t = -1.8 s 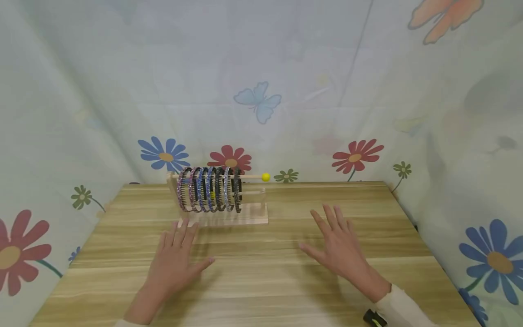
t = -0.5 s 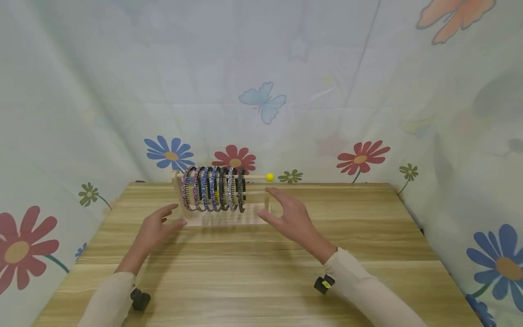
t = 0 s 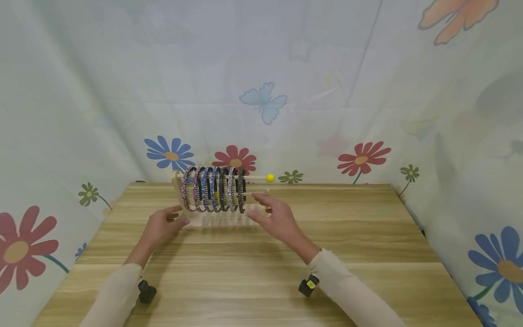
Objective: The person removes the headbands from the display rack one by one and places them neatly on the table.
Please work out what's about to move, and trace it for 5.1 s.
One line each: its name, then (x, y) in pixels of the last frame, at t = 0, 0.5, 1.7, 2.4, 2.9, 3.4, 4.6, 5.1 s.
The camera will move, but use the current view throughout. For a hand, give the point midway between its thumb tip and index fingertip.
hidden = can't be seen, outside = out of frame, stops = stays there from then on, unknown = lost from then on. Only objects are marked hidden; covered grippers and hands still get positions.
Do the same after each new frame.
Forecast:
black toothed headband with grey beads: (241, 189) (241, 189) (243, 188) (249, 183) (253, 178) (257, 175) (289, 166) (310, 171)
right hand: (244, 202) (239, 205) (237, 203) (244, 198) (247, 194) (252, 189) (282, 177) (298, 179)

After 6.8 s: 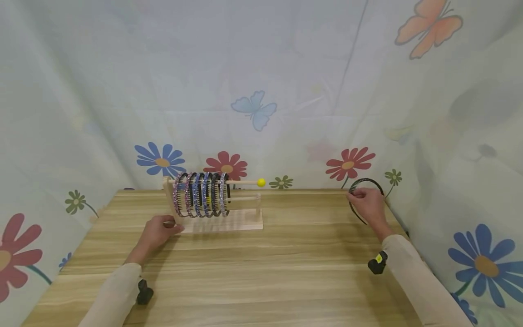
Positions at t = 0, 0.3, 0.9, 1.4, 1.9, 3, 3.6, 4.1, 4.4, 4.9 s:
black toothed headband with grey beads: (365, 200) (370, 205) (375, 212) (375, 217) stops
right hand: (341, 195) (347, 201) (351, 208) (355, 211) (349, 213) (348, 194) (317, 183) (283, 187) (267, 193) (241, 202)

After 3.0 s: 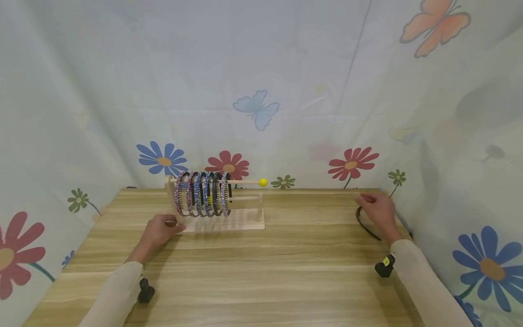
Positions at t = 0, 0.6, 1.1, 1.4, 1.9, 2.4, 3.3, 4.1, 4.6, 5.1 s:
black headband with silver-lilac rhinestones: (225, 193) (225, 193) (225, 193) (225, 193) (225, 193) (225, 193) (225, 193) (229, 192) (238, 187) (239, 181)
right hand: (351, 195) (320, 183) (285, 187) (268, 193) (242, 202) (227, 206) (219, 207) (223, 206) (233, 200) (235, 196)

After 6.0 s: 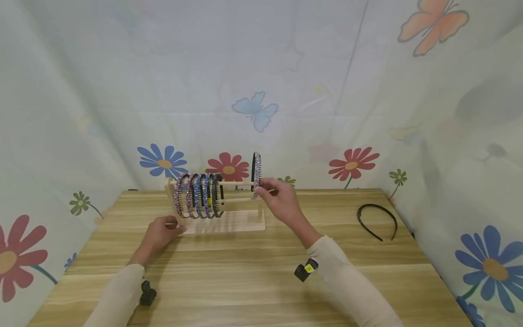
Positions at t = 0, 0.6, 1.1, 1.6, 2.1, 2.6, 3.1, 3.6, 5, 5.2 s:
black headband with silver-lilac rhinestones: (257, 174) (280, 173) (297, 180) (315, 192) (328, 202) (335, 209) (338, 214) (337, 216) stops
right hand: (251, 186) (271, 182) (282, 183) (294, 189) (303, 195) (311, 201) (314, 206) (313, 206) (306, 196) (300, 194)

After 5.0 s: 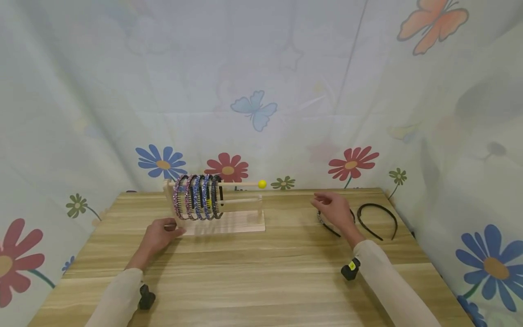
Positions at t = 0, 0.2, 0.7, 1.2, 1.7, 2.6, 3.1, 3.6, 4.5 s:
black toothed headband with dark beads: (217, 196) (217, 196) (217, 196) (217, 196) (217, 196) (217, 196) (221, 193) (226, 189) (242, 185)
right hand: (306, 197) (301, 194) (280, 193) (244, 200) (221, 205) (210, 210) (215, 210) (220, 206) (236, 198)

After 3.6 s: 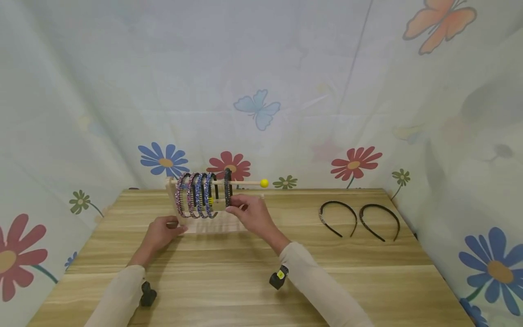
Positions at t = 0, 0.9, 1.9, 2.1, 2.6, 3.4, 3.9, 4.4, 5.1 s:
black toothed headband with dark beads: (228, 188) (243, 184) (266, 177) (272, 178) (287, 184) (294, 201) (295, 208) (295, 212) (293, 216)
right hand: (222, 205) (238, 197) (258, 189) (263, 188) (273, 189) (275, 198) (273, 204) stops

